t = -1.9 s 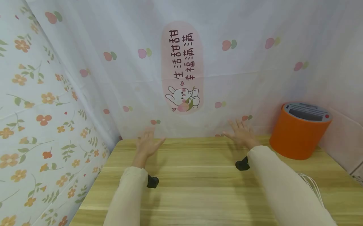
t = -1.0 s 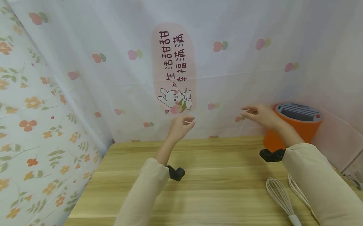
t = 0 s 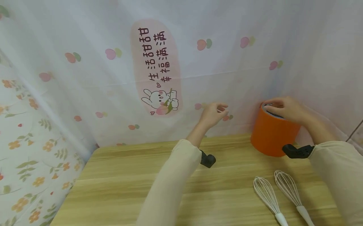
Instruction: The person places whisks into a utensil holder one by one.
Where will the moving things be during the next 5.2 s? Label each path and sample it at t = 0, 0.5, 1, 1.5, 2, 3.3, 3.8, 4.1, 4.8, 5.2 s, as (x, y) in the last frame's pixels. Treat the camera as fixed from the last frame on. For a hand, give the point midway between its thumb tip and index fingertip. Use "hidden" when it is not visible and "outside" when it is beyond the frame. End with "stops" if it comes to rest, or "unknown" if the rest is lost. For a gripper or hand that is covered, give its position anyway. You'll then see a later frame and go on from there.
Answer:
orange utensil holder with gray top: (275, 130) (275, 130) (275, 130) (275, 130) (274, 124) (267, 127) (258, 130) (252, 132) (237, 137) (227, 140)
left hand: (231, 108) (245, 106) (255, 104) (264, 105) (268, 107) (261, 112) (251, 115) (245, 117) (230, 122) (220, 126)
right hand: (267, 106) (284, 105) (297, 107) (307, 111) (299, 115) (292, 116) (283, 118) (276, 120) (260, 123) (250, 125)

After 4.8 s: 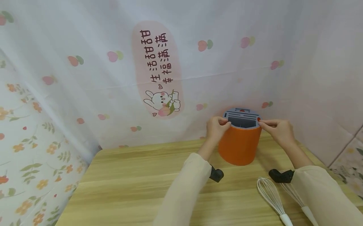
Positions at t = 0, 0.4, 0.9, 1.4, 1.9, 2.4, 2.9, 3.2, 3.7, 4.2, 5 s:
orange utensil holder with gray top: (239, 137) (230, 140) (220, 145) (209, 150) (204, 157) (200, 165) (197, 173) (194, 178) (192, 185) (191, 190) (190, 191)
left hand: (232, 122) (222, 126) (211, 132) (200, 139) (194, 147) (188, 157) (184, 166) (180, 171) (177, 178) (175, 186) (175, 188)
right hand: (263, 123) (253, 125) (242, 130) (230, 135) (225, 143) (221, 152) (218, 160) (216, 165) (214, 172) (213, 179) (233, 171)

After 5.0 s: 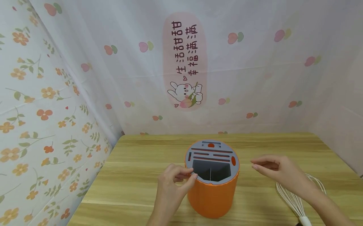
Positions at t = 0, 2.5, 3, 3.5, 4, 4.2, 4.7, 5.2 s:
white whisk: (301, 213) hidden hidden (287, 194) (275, 184) (271, 180) (258, 165) (241, 155)

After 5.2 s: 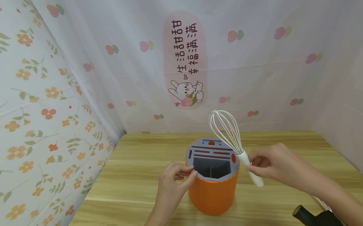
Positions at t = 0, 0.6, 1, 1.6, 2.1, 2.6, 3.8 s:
white whisk: (240, 152) (210, 141) (195, 140) (185, 152) (192, 161) (193, 160) (199, 167)
right hand: (248, 170) (221, 158) (206, 156) (196, 166) (202, 172) (203, 171) (207, 170)

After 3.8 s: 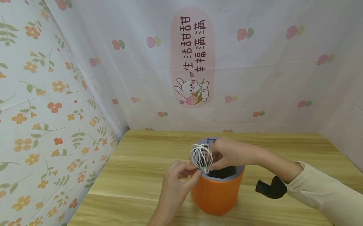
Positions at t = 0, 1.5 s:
right hand: (212, 170) (238, 157)

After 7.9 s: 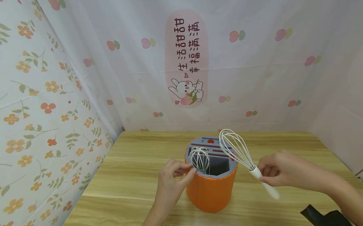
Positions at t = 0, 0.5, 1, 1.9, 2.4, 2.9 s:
white whisk: (253, 168) (236, 165) (218, 152) (212, 153) (213, 157) (212, 163)
right hand: (264, 182) (245, 178) (227, 165) (218, 162) (221, 165) (213, 161)

